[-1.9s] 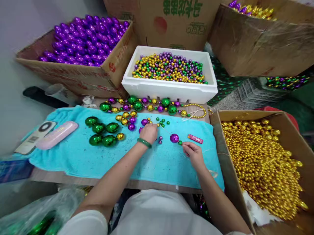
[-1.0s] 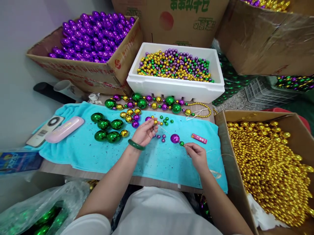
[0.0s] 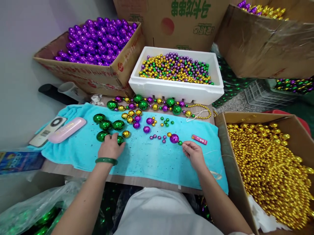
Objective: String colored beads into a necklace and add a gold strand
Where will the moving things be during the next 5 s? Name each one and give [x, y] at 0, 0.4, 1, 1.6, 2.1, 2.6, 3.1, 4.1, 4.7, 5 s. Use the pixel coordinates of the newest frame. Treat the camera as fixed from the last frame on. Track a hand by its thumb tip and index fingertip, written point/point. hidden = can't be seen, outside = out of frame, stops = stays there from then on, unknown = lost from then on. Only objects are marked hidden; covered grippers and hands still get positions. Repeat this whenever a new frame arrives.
bead string with needle: [174, 138] [167, 145] [162, 148] [165, 144] [167, 150] [166, 150] [169, 149] [171, 158] [168, 164] [167, 162]
small gold bead: [169, 134] [162, 141] [157, 144] [160, 141] [164, 147] [164, 147] [164, 147] hidden hidden hidden
large green bead: [117, 139] [127, 132] [134, 133] [146, 136] [151, 141] [154, 142] [155, 146] hidden [166, 154] [166, 154]
left hand: [124, 142]/[118, 135] [125, 126]/[128, 128] [131, 126]/[132, 128] [148, 135]/[143, 129] [156, 147]/[148, 131] [158, 148]/[151, 133] [148, 143]/[147, 143] [126, 143]/[128, 144] [148, 140]/[149, 137] [153, 138]/[153, 136]
right hand: [182, 144]/[182, 146] [177, 150]/[177, 151] [173, 153]/[173, 155] [174, 150]/[174, 151] [171, 154]/[172, 155] [172, 153]/[171, 150] [182, 151]/[179, 148] [148, 153]/[146, 153] [160, 148]/[160, 148] [161, 147]/[161, 149]

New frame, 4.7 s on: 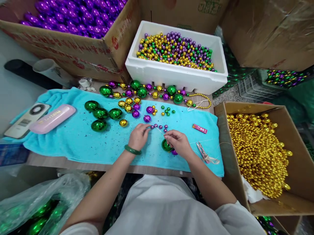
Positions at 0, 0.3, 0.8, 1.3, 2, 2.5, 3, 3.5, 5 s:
small purple bead: [152, 127] [152, 125] [134, 116] [134, 117] [158, 128] [172, 130] [177, 127] [182, 124] [166, 135]
left hand: [150, 129]/[151, 126] [155, 127]/[155, 125] [133, 116]/[135, 114] [134, 117]/[134, 112] [156, 129]/[155, 114] [163, 115]/[164, 114] [161, 116]/[163, 112] [148, 109]/[149, 107] [132, 126]/[127, 116]
right hand: [165, 136]/[164, 137] [166, 135]/[166, 137] [165, 142]/[164, 143] [165, 141]/[164, 143] [165, 138]/[165, 137] [175, 133]/[174, 133] [179, 131]/[178, 131] [184, 128]/[183, 128] [170, 137]/[169, 137]

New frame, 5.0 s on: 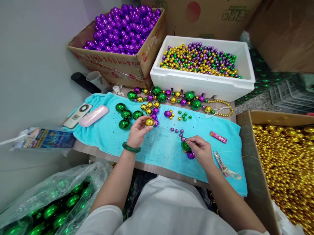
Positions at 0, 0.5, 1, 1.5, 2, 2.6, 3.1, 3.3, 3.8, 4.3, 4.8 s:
bead string with needle: [190, 154] [192, 154] [194, 153] [195, 152] [196, 151] [197, 150] [196, 151] [196, 151] [194, 150] stops
small purple bead: [183, 139] [184, 138] [191, 134] [200, 129] [204, 128] [198, 133] [197, 135] [195, 136] [191, 135] [189, 136] [189, 137]
medium gold bead: [150, 122] [159, 127] [186, 129] [197, 122] [201, 121] [193, 127] [192, 129] [190, 130] [186, 129] [183, 131] [183, 132]
small green bead: hidden hidden hidden hidden hidden [171, 108] [170, 111] [170, 115] [180, 125] [175, 127] [175, 129]
left hand: [153, 127]/[149, 118] [163, 133]/[159, 122] [172, 130]/[175, 123] [169, 119]/[171, 117] [181, 113]/[182, 114] [172, 110]/[171, 105] [172, 115]/[169, 108] [173, 119]/[169, 110] [160, 125]/[157, 120] [156, 119]/[159, 114] [156, 120]/[158, 113]
right hand: [187, 141]/[185, 142] [188, 140]/[187, 141] [193, 136]/[193, 138] [202, 132]/[202, 132] [206, 131]/[205, 132] [201, 136]/[200, 137] [200, 138]/[200, 139] [198, 139]/[198, 140] [194, 138]/[193, 138] stops

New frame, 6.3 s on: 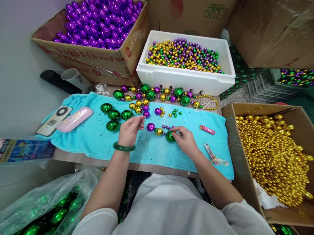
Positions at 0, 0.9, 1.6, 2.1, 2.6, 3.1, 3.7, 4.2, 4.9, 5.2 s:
bead string with needle: [169, 136] [164, 146] [164, 148] stops
large green bead: [170, 136] [165, 147] [164, 151] stops
medium gold bead: [159, 131] hidden [157, 140] stops
medium purple bead: [151, 127] [154, 140] [158, 142] [170, 139] [170, 140] [168, 138] [169, 141] [169, 142] hidden hidden
small gold bead: hidden [163, 114] [161, 113] [141, 108] [138, 109] [167, 130] [166, 133] [165, 135] [164, 135] [161, 136]
large green bead: [127, 115] [127, 115] [127, 115] [127, 115] [127, 115] [128, 115] [125, 112] [129, 114] [144, 126] [151, 130]
left hand: [140, 118]/[144, 117] [113, 109]/[122, 110] [163, 116]/[164, 114] [142, 110]/[141, 106] [142, 113]/[136, 105] [132, 117]/[127, 110] [117, 109]/[127, 109] [121, 111]/[129, 111] [141, 130]/[144, 116] [143, 127]/[148, 120]
right hand: [173, 133]/[170, 131] [149, 134]/[148, 134] [159, 140]/[157, 141] [170, 135]/[170, 136] [169, 135]/[169, 138] [169, 134]/[169, 135] [169, 136]/[169, 138] [168, 137]/[168, 140] [165, 136]/[166, 138] [162, 138]/[163, 140]

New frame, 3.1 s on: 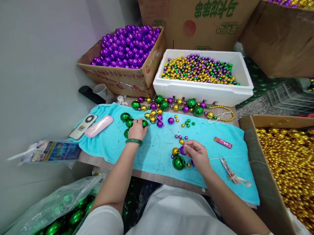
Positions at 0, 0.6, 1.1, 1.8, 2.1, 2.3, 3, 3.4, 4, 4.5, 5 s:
bead string with needle: [179, 160] [179, 161] [180, 161] [179, 162] [179, 162] [177, 160] [180, 167] [195, 162] [174, 159] [185, 141] [185, 153]
small gold bead: [188, 164] [188, 164] [188, 164] [188, 164] hidden hidden hidden hidden [194, 166] [213, 147] [214, 160]
large green bead: [179, 163] [179, 163] [179, 163] [179, 163] [179, 163] [179, 163] hidden hidden [185, 164] [204, 144] [204, 161]
small purple bead: hidden hidden hidden hidden hidden hidden hidden hidden [173, 159] [192, 141] [191, 154]
medium gold bead: [176, 151] [176, 151] [176, 151] [176, 151] [176, 151] [176, 151] hidden hidden [169, 156] [186, 141] [186, 153]
small green bead: hidden hidden hidden hidden hidden hidden hidden hidden [162, 152] [178, 140] [178, 150]
medium purple bead: [183, 150] [184, 153] [184, 154] hidden hidden hidden hidden hidden [159, 149] [173, 142] [173, 149]
small gold bead: [182, 142] [181, 144] [180, 146] [179, 146] [176, 147] [170, 142] hidden hidden [157, 148] [168, 142] [168, 147]
large green bead: [143, 124] [142, 122] [146, 124] [161, 137] [167, 141] [161, 136] [158, 145] [154, 145] [149, 144] [159, 142] [161, 144]
left hand: [147, 127]/[143, 119] [137, 119]/[145, 120] [140, 122]/[147, 121] [159, 141]/[161, 127] [160, 138]/[164, 131] [154, 132]/[155, 131] [140, 124]/[142, 124] [158, 142]/[159, 139] [138, 134]/[136, 133] [141, 133]/[138, 132] [145, 128]/[144, 127]
right hand: [184, 145]/[184, 146] [184, 147]/[184, 149] [183, 149]/[183, 151] [180, 148]/[180, 150] [177, 149]/[178, 151] [172, 144]/[173, 146] [155, 139]/[152, 137] [157, 143]/[155, 145] [213, 161]/[209, 161] [231, 149]/[228, 148] [218, 139]/[216, 137]

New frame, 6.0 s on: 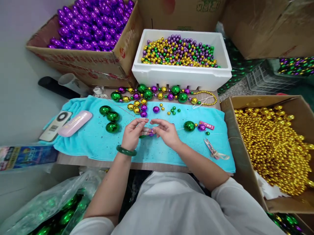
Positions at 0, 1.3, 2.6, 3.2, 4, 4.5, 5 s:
bead string with needle: [176, 131] [178, 124] [172, 131] [170, 133] [165, 132] stops
medium gold bead: hidden [171, 121] [167, 128] stops
medium purple bead: [152, 133] [165, 129] hidden [153, 123] stops
large green bead: [142, 135] hidden [146, 126] stops
small purple bead: hidden hidden [161, 116] [141, 117] [145, 130] [132, 123] [132, 123]
left hand: [145, 122]/[146, 123] [168, 139]/[171, 131] [161, 119]/[165, 117] [139, 115]/[140, 113] [146, 129]/[146, 128] [130, 123]/[131, 120] [129, 122]/[130, 120]
right hand: [153, 128]/[150, 123] [154, 145]/[155, 144] [179, 141]/[177, 139] [176, 141]/[176, 141] [169, 151]/[168, 152] [167, 146]/[167, 147] [168, 145]/[168, 146]

